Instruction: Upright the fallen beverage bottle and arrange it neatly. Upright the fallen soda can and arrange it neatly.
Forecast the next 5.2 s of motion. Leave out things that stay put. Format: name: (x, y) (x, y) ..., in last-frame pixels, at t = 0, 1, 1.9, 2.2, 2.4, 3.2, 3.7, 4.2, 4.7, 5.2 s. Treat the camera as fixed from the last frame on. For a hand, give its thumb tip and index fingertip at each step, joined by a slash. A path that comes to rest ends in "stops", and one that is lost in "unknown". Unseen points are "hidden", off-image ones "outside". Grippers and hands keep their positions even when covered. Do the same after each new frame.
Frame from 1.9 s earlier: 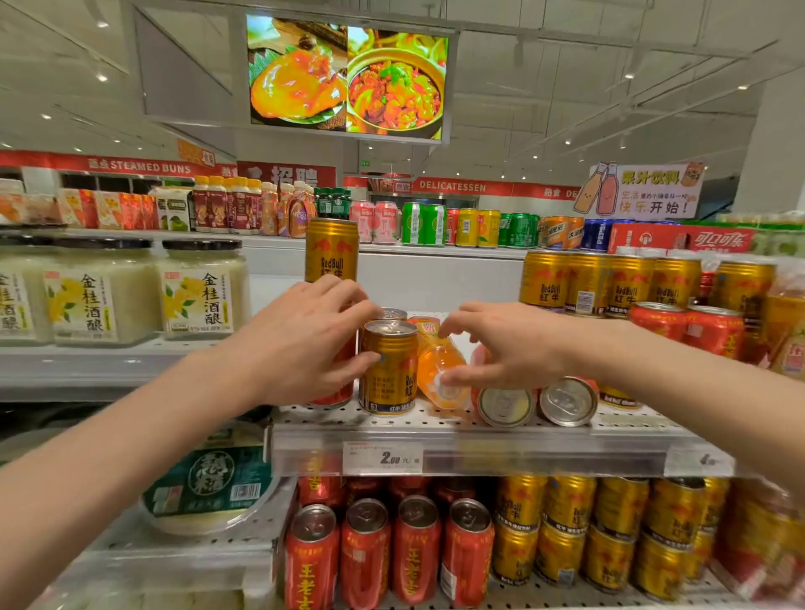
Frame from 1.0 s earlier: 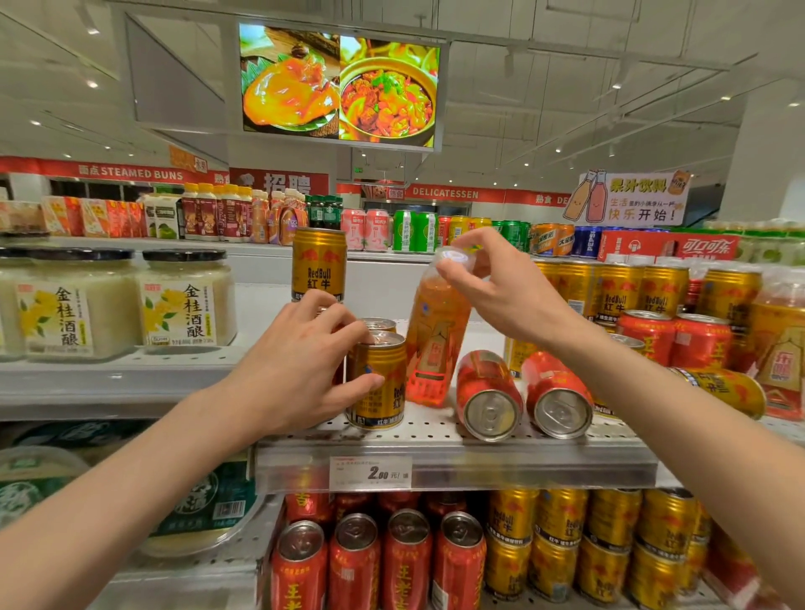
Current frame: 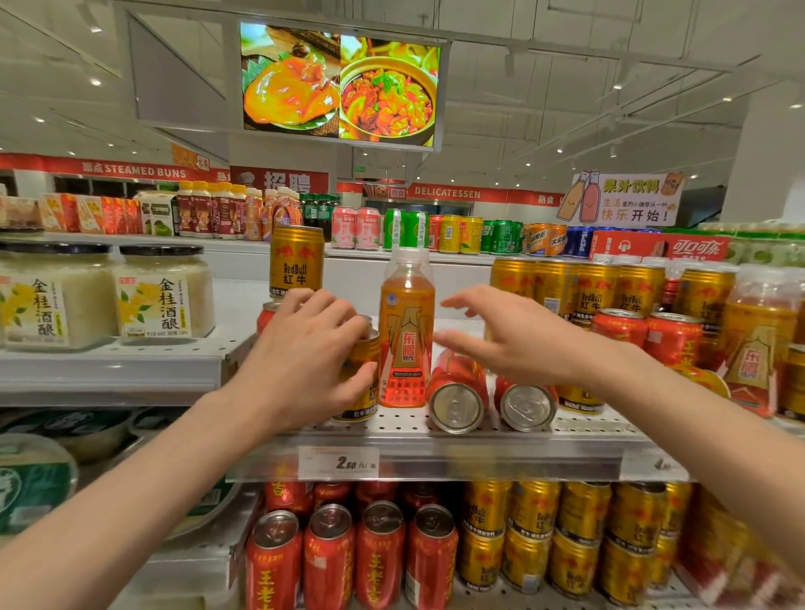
red herbal tea can: (457, 391) (459, 361) stops
red herbal tea can: (525, 397) (525, 397) (517, 400) (526, 365) (517, 361) stops
left hand: (378, 366)/(362, 344) (378, 364)/(365, 340) (380, 363)/(361, 344) (380, 364)/(362, 345) (379, 364)/(361, 347) (382, 396)/(369, 343) (371, 568)/(367, 524) (491, 576)/(485, 539) (656, 540)/(635, 505) (666, 385)/(646, 354)
right hand: (434, 335)/(439, 293) (457, 326)/(461, 306) (499, 450)/(495, 359) (499, 376)/(516, 320) (499, 334)/(519, 301) (507, 410)/(548, 348) (515, 578)/(521, 547) (647, 578)/(639, 554) (762, 518)/(748, 496) (735, 400)/(715, 352)

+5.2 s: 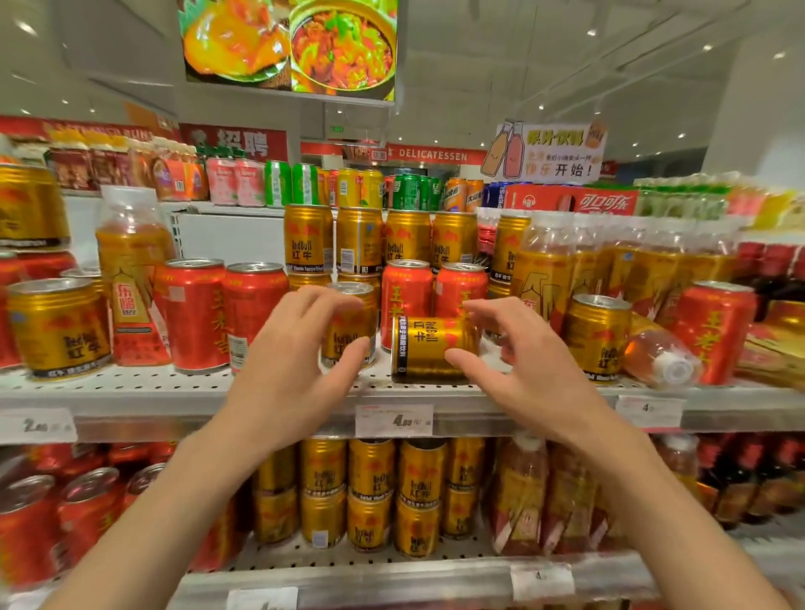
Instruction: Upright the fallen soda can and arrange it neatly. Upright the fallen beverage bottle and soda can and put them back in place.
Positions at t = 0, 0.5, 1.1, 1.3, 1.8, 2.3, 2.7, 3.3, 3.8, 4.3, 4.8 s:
gold Red Bull can: (435, 347) (433, 341) (425, 333) stops
orange energy drink bottle: (658, 355) (658, 355) (658, 355) (658, 355) (658, 355) (658, 355) (658, 355) (658, 355) (682, 343) (686, 292) (684, 297)
left hand: (367, 337)/(363, 304) (352, 326)/(361, 286) (356, 331)/(361, 279) (342, 339)/(343, 287) (359, 488)/(358, 454) (498, 511)/(490, 481) (614, 494)/(607, 465) (644, 350)/(630, 301) (642, 338)/(619, 307) (646, 338)/(625, 307) (638, 335)/(621, 307)
right hand: (449, 352)/(460, 302) (433, 364)/(450, 302) (416, 344)/(436, 279) (430, 350)/(455, 287) (493, 501)/(492, 472) (632, 514)/(625, 495) (725, 480)/(712, 457) (695, 386)/(683, 336) (680, 373)/(666, 323) (672, 232)/(656, 206) (646, 244)/(637, 204)

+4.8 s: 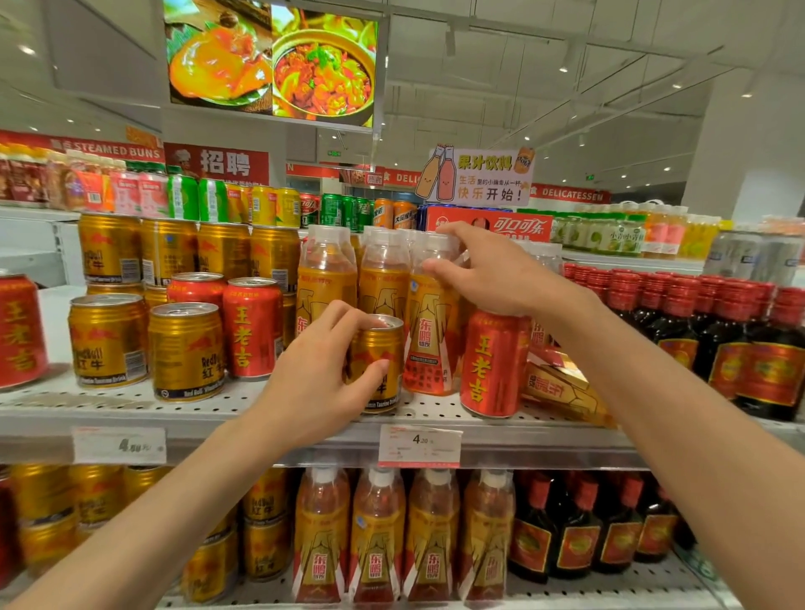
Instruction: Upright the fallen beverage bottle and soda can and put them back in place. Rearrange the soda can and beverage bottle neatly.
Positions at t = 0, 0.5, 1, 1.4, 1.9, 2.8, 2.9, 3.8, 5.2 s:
orange energy drink bottle: (434, 317) (473, 292) stops
orange energy drink bottle: (566, 390) (566, 390) (569, 384) (584, 342) (538, 324) (554, 330) stops
red herbal tea can: (494, 361) (494, 361) (494, 361) (494, 361) (494, 361) (494, 361) (494, 361) (483, 356) outside
left hand: (393, 358)/(385, 326) (393, 363)/(384, 324) (518, 352)/(514, 305) (520, 350)/(512, 307) (522, 350)/(515, 306) (516, 352)/(509, 287) (496, 351)/(490, 291) (395, 358)/(395, 322) (170, 580)/(176, 538)
right hand: (422, 261)/(434, 220) (496, 274)/(505, 228) (581, 415)/(578, 336) (596, 362)/(609, 284) (533, 295)/(571, 226) (567, 305)/(597, 238) (568, 311)/(597, 247) (454, 367)/(475, 313) (347, 599)/(372, 548)

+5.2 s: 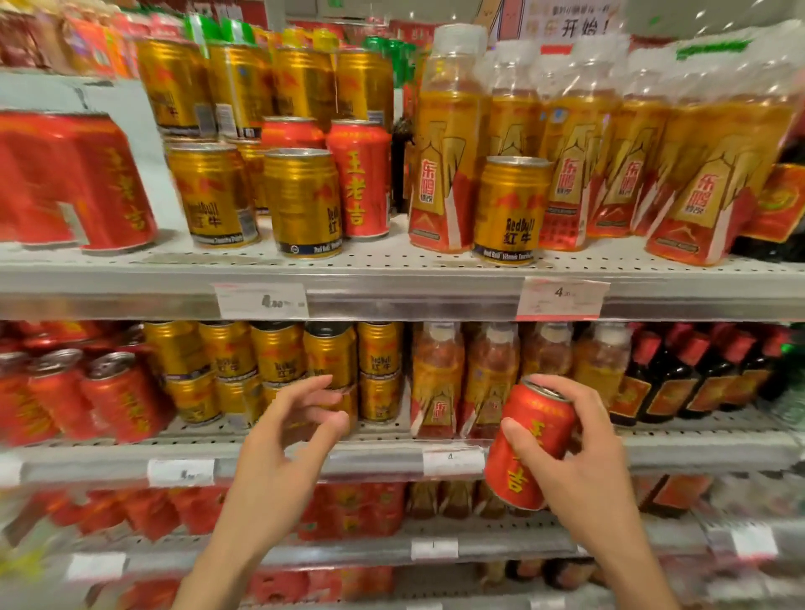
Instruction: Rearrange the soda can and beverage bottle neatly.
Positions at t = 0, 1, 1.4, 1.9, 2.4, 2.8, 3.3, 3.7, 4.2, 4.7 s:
red herbal tea can: (531, 443) (145, 326) outside outside outside outside outside (14, 176) (15, 155) (15, 155)
left hand: (343, 415)/(337, 383) (13, 332)/(7, 289) outside outside outside outside outside outside outside outside
right hand: (505, 429)/(531, 388) (108, 319)/(123, 250) outside outside outside outside outside outside outside outside

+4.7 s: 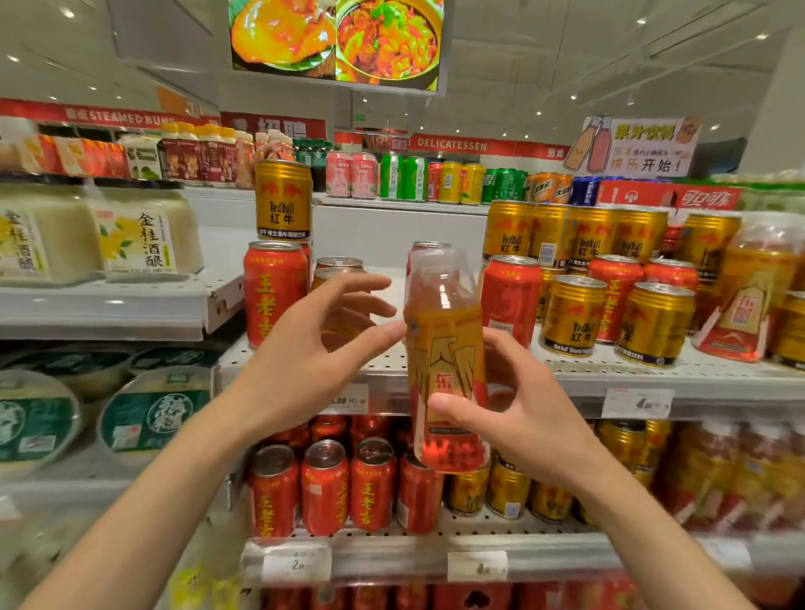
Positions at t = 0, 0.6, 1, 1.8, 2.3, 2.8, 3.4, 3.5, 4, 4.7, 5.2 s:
orange energy drink bottle: (447, 361) (587, 500) (738, 513) outside outside outside outside stops
gold Red Bull can: (791, 330) (791, 330) (791, 330) (791, 330) (791, 330) (791, 330) (791, 330) (791, 330) outside outside outside
orange energy drink bottle: (747, 289) (747, 289) (747, 289) (747, 289) (747, 289) (761, 283) (745, 285) (742, 286) (738, 287) (802, 298) (804, 291)
left hand: (404, 329)/(396, 282) (453, 521)/(443, 488) (642, 532)/(617, 505) (782, 451)/(757, 425) outside/(781, 281) outside/(767, 257) (796, 321)/(753, 261) (784, 318)/(747, 261) (769, 308)/(734, 268) outside/(796, 285) (727, 314)/(720, 285)
right hand: (434, 401)/(452, 330) (571, 537)/(591, 481) (778, 556)/(758, 491) outside outside outside outside outside outside outside outside

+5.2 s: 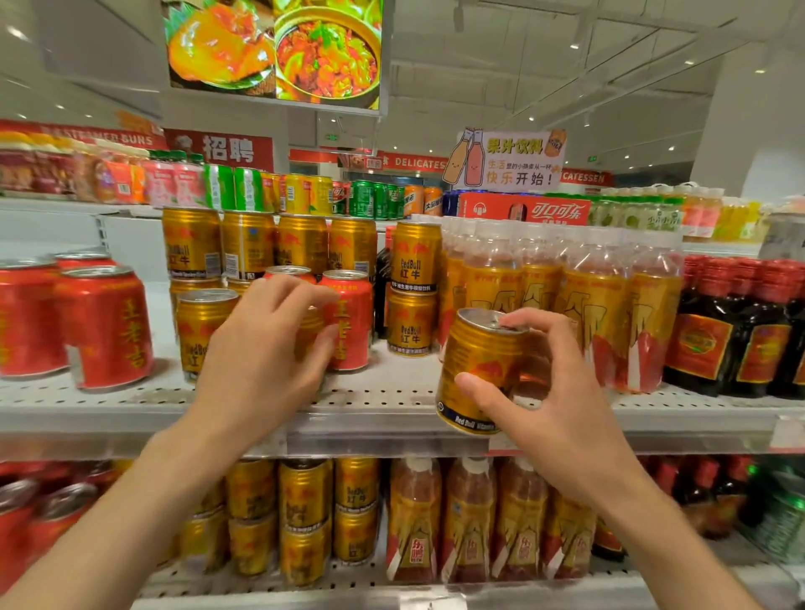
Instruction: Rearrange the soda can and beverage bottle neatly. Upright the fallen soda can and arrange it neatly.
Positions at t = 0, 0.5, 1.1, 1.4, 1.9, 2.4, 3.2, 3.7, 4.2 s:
gold Red Bull can: (481, 371) (370, 351) stops
red herbal tea can: (346, 319) (346, 319) (346, 319) (340, 319) (352, 217) (378, 453) (295, 579) (21, 550) outside
left hand: (332, 334)/(328, 301) (290, 344)/(289, 310) (278, 336)/(276, 304) (274, 337)/(274, 304) (276, 339)/(274, 305) (270, 351)/(264, 298) (117, 566)/(127, 533) outside outside
right hand: (467, 388)/(503, 318) (345, 358)/(372, 310) (315, 290)/(367, 258) (308, 309)/(358, 277) (332, 187)/(384, 172) (344, 433)/(391, 367) (259, 575)/(309, 501) outside/(57, 468) outside

